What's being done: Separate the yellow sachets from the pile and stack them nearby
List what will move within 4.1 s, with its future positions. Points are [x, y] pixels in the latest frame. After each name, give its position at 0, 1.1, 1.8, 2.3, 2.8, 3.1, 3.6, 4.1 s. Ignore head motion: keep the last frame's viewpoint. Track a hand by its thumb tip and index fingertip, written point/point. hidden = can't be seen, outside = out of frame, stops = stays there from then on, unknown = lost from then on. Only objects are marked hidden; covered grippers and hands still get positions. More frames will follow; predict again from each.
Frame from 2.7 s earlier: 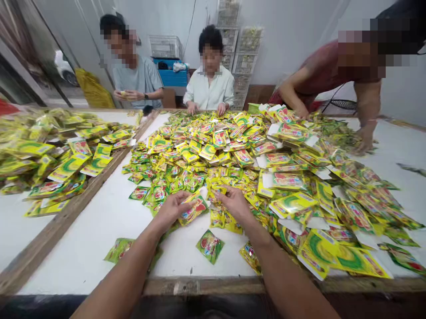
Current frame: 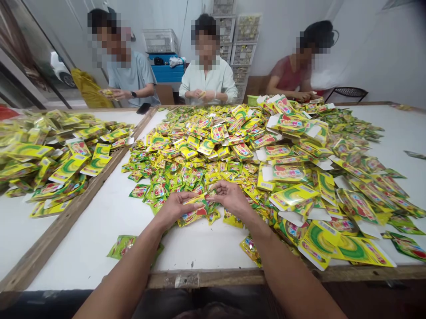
yellow printed carton: [286, 174] [286, 174] [272, 173] [194, 187] [187, 192] [189, 196] [193, 203] [194, 205]
green sachet: hidden hidden hidden hidden hidden [216, 179] [210, 187] [211, 191]
left hand: [202, 206]/[202, 199] [204, 198]/[202, 191] [162, 173]/[158, 169] [194, 188]/[195, 189] [190, 189]/[187, 183] [192, 189]/[189, 187] [200, 193]/[199, 191] [201, 197]/[200, 193]
right hand: [206, 198]/[210, 192] [202, 195]/[203, 186] [271, 170]/[285, 155] [201, 183]/[197, 186] [227, 172]/[226, 170] [219, 174]/[217, 177] [209, 186]/[215, 192] [213, 190]/[222, 195]

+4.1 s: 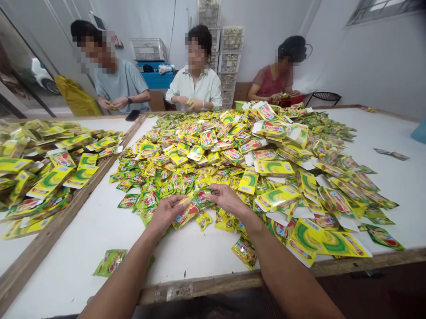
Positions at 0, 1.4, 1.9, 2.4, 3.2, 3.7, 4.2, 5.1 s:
yellow printed carton: [186, 212] [178, 210] [181, 210] [179, 211] [180, 213] [174, 208] hidden hidden
yellow printed carton: [248, 182] [248, 182] [248, 182] [248, 182] [248, 182] [248, 182] [244, 181] [171, 207]
small yellow sachet: [204, 221] [196, 191] [194, 194] hidden hidden hidden hidden hidden
left hand: [191, 203]/[191, 199] [185, 199]/[186, 195] [187, 201]/[185, 193] [183, 200]/[185, 194] [188, 203]/[187, 196] [179, 201]/[178, 196] [104, 180]/[110, 182] [178, 202]/[170, 204]
right hand: [204, 196]/[213, 200] [199, 188]/[207, 188] [195, 192]/[200, 196] [196, 192]/[200, 194] [195, 199]/[197, 201] [203, 188]/[205, 182] [237, 182]/[236, 177] [218, 187]/[215, 186]

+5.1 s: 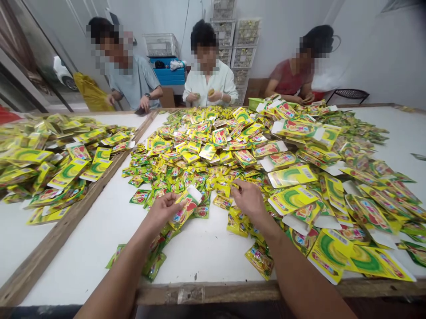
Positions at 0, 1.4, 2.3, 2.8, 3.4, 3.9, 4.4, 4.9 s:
yellow printed carton: [184, 208] [185, 211] [182, 208] [185, 214] [187, 212] [187, 215] [187, 221] [188, 223]
small yellow sachet: [233, 188] [203, 193] hidden hidden hidden hidden hidden hidden
green sachet: hidden hidden [211, 183] [200, 197] hidden hidden hidden hidden
left hand: [190, 202]/[182, 204] [189, 203]/[189, 199] [183, 200]/[179, 200] [189, 205]/[187, 202] [192, 204]/[190, 197] [193, 205]/[192, 198] [198, 214]/[196, 206] [198, 215]/[198, 211]
right hand: [231, 188]/[227, 187] [200, 194]/[209, 197] [211, 182]/[218, 185] [202, 197]/[208, 201] [202, 197]/[207, 193] [201, 198]/[208, 192] [202, 211]/[198, 198] [200, 210]/[195, 190]

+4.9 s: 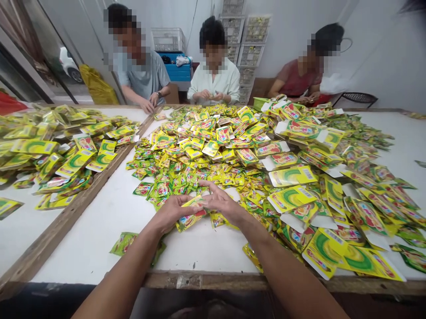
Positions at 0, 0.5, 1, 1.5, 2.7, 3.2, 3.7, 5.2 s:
yellow printed carton: [292, 198] [292, 198] [292, 198] [292, 198] [299, 196] [236, 179] [197, 186] [202, 197]
right hand: [203, 202]/[199, 184] [218, 224]/[219, 210] [219, 198]/[216, 192] [220, 184]/[222, 184] [282, 192]/[283, 191] [234, 189]/[228, 183] [208, 186]/[207, 181] [225, 176]/[231, 180]

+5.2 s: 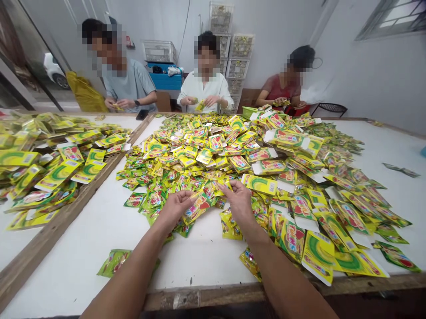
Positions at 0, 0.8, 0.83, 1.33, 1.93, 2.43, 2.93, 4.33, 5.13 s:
yellow printed carton: hidden hidden hidden hidden hidden hidden hidden [205, 198] [190, 196]
left hand: [199, 199]/[198, 198] [204, 201]/[202, 194] [204, 201]/[202, 194] [200, 199]/[197, 191] [199, 199]/[196, 193] [201, 201]/[199, 195] [199, 201]/[198, 195] [126, 180]/[111, 173] [192, 198]/[188, 193]
right hand: [219, 184]/[225, 188] [210, 191]/[210, 197] [210, 191]/[210, 196] [209, 192]/[212, 191] [206, 195]/[209, 197] [206, 199]/[208, 202] [202, 197]/[197, 205] [210, 192]/[215, 176] [220, 200]/[212, 194]

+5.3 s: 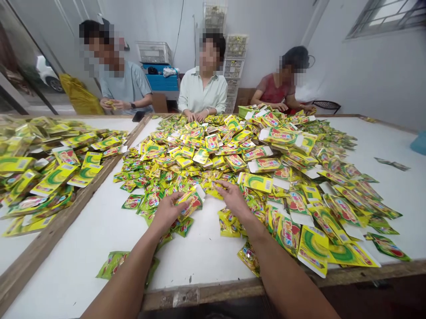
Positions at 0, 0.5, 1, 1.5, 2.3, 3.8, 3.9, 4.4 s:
yellow printed carton: [190, 201] [196, 211] [191, 207] [194, 210] [191, 211] hidden hidden hidden
yellow printed carton: [255, 182] [255, 182] [255, 182] [255, 182] [255, 182] [230, 177] [206, 186] [172, 185]
small yellow sachet: [214, 190] [210, 201] hidden hidden hidden hidden hidden hidden
left hand: [194, 201]/[191, 200] [199, 209]/[199, 204] [194, 201]/[190, 198] [197, 205]/[196, 200] [197, 204]/[196, 196] [159, 189]/[156, 184] [189, 195]/[187, 190] [175, 180]/[172, 178]
right hand: [214, 188]/[210, 184] [204, 199]/[204, 197] [240, 190]/[234, 186] [206, 196]/[206, 195] [203, 197]/[208, 189] [225, 178]/[223, 177] [206, 188]/[200, 188] [185, 222]/[184, 208]

